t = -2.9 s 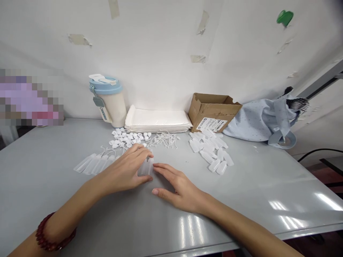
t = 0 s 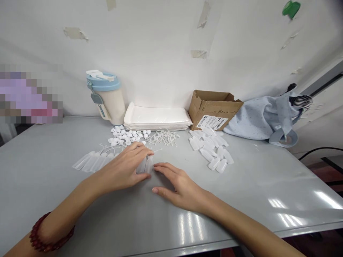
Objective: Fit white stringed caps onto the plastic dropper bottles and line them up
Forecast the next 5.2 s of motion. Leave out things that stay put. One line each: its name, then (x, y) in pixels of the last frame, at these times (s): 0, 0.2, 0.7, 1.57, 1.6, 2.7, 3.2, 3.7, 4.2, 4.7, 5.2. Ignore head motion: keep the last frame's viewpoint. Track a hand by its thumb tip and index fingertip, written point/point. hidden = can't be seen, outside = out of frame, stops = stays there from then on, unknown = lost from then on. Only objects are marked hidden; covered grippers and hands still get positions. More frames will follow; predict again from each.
translucent plastic dropper bottle: hidden hidden hidden hidden hidden hidden hidden hidden (194, 143) (190, 143) (171, 156)
white stringed cap: hidden hidden hidden hidden hidden hidden hidden hidden (155, 133) (153, 137) (155, 144)
left hand: (148, 172)/(154, 158) (147, 172)/(153, 158) (146, 171)/(151, 160) (148, 175)/(154, 157) (148, 174)/(154, 157) (146, 173)/(154, 158) (147, 173)/(154, 158) (151, 148)/(152, 144) (157, 134)/(156, 137) (155, 138)/(153, 138) (157, 146)/(155, 147)
right hand: (153, 192)/(150, 170) (152, 193)/(150, 171) (152, 196)/(149, 172) (153, 191)/(151, 170) (153, 191)/(151, 170) (151, 194)/(150, 170) (152, 193)/(151, 170) (186, 147)/(183, 142) (196, 146)/(193, 143) (193, 146)/(191, 142) (172, 161)/(170, 150)

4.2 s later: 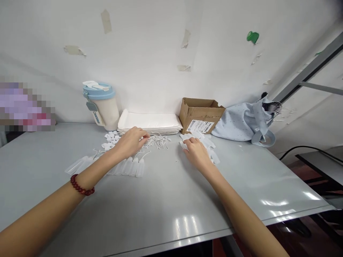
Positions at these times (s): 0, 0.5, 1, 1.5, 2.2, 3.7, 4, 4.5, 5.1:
translucent plastic dropper bottle: (184, 146) (180, 146) (161, 157) (159, 159) (160, 158) (147, 168) stops
white stringed cap: (147, 137) (144, 140) (146, 147) (154, 153) (159, 151) (149, 160) stops
left hand: (149, 138)/(149, 141) (147, 141)/(145, 142) (148, 149)/(147, 150) (150, 157)/(154, 158) (151, 161)/(158, 161) (147, 173)/(151, 163) (146, 172)/(150, 162) (146, 173)/(149, 164) (145, 175)/(149, 165)
right hand: (186, 149)/(183, 146) (183, 149)/(182, 145) (162, 162)/(160, 152) (159, 164)/(158, 153) (161, 161)/(160, 151) (153, 174)/(150, 161) (150, 178)/(148, 162) (149, 180)/(148, 164) (150, 181)/(148, 166)

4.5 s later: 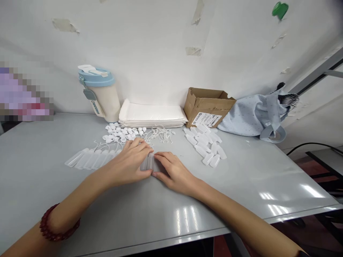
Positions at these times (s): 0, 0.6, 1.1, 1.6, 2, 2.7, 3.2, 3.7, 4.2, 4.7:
translucent plastic dropper bottle: hidden hidden hidden hidden hidden (192, 139) (186, 140) (161, 155) stops
white stringed cap: hidden hidden hidden hidden hidden (155, 127) (155, 139) (155, 148) (156, 150) (158, 151)
left hand: (150, 167)/(153, 158) (149, 169)/(153, 158) (148, 169)/(153, 158) (150, 170)/(154, 155) (140, 138)/(141, 139) (157, 127)/(154, 131) (156, 137)/(153, 139) (157, 149)/(154, 150) (158, 149)/(155, 150) (164, 154)/(163, 154)
right hand: (153, 174)/(152, 158) (154, 175)/(152, 160) (154, 175)/(152, 161) (158, 169)/(155, 160) (181, 144)/(177, 141) (193, 143)/(188, 139) (190, 143)/(186, 139) (167, 160)/(162, 148) (166, 162)/(160, 148) (165, 164)/(156, 149)

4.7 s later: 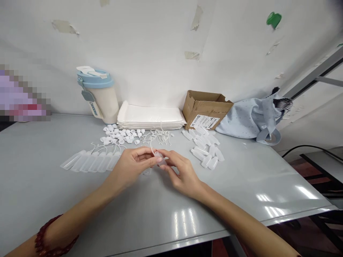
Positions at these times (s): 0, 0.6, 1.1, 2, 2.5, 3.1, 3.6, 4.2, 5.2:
translucent plastic dropper bottle: (161, 160) (163, 160) (157, 164) (156, 165) stops
white stringed cap: (156, 153) (163, 149) (158, 154) (156, 157) stops
left hand: (163, 157)/(162, 156) (166, 170)/(164, 148) (157, 171)/(160, 155) (155, 170)/(159, 159) (154, 171)/(159, 159) (153, 171)/(159, 159) (155, 173)/(159, 158) (145, 142)/(146, 141) (153, 115)/(151, 117)
right hand: (163, 166)/(155, 151) (164, 162)/(159, 153) (163, 161)/(160, 154) (161, 166)/(157, 161) (160, 167)/(157, 162) (161, 166)/(157, 161) (164, 163)/(160, 158) (199, 153)/(195, 148) (199, 153)/(194, 153)

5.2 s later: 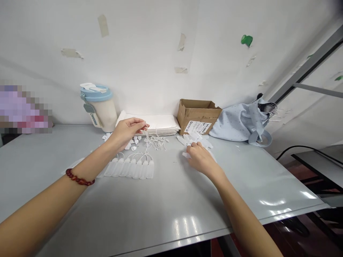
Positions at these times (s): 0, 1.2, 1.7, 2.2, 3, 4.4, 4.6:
translucent plastic dropper bottle: (187, 154) (160, 158) (160, 160) (159, 162) (157, 168) stops
white stringed cap: (147, 128) (155, 150) (156, 152) (161, 154) (159, 160) (158, 162) (158, 162)
left hand: (147, 123)/(146, 125) (148, 140)/(149, 144) (153, 152)/(151, 146) (159, 166)/(161, 158) (158, 172)/(160, 161) (156, 174)/(160, 164) (157, 174)/(160, 163)
right hand: (192, 157)/(188, 157) (160, 165)/(159, 151) (159, 163)/(158, 154) (158, 161)/(159, 156) (158, 168)/(157, 168) (159, 170)/(161, 175) (159, 170)/(161, 174)

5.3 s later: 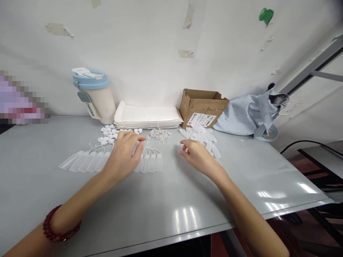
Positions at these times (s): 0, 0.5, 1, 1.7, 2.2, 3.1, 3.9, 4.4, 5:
translucent plastic dropper bottle: hidden (195, 145) (196, 146) (192, 149) (171, 150) (160, 153) (161, 155) (163, 159) (165, 160)
white stringed cap: hidden hidden (151, 135) (152, 121) (159, 140) (153, 149) (158, 150) (162, 150) (163, 150)
left hand: (143, 142)/(146, 143) (143, 135)/(146, 136) (147, 136)/(149, 138) (151, 120)/(151, 122) (158, 140)/(157, 142) (154, 151)/(155, 150) (159, 154)/(157, 152) (158, 155)/(162, 150) (166, 166)/(165, 150)
right hand: (182, 152)/(178, 151) (203, 158)/(194, 153) (212, 163)/(199, 157) (195, 153)/(190, 150) (169, 153)/(168, 142) (162, 157)/(169, 156) (163, 158)/(161, 145) (163, 156)/(156, 150) (164, 155)/(156, 152)

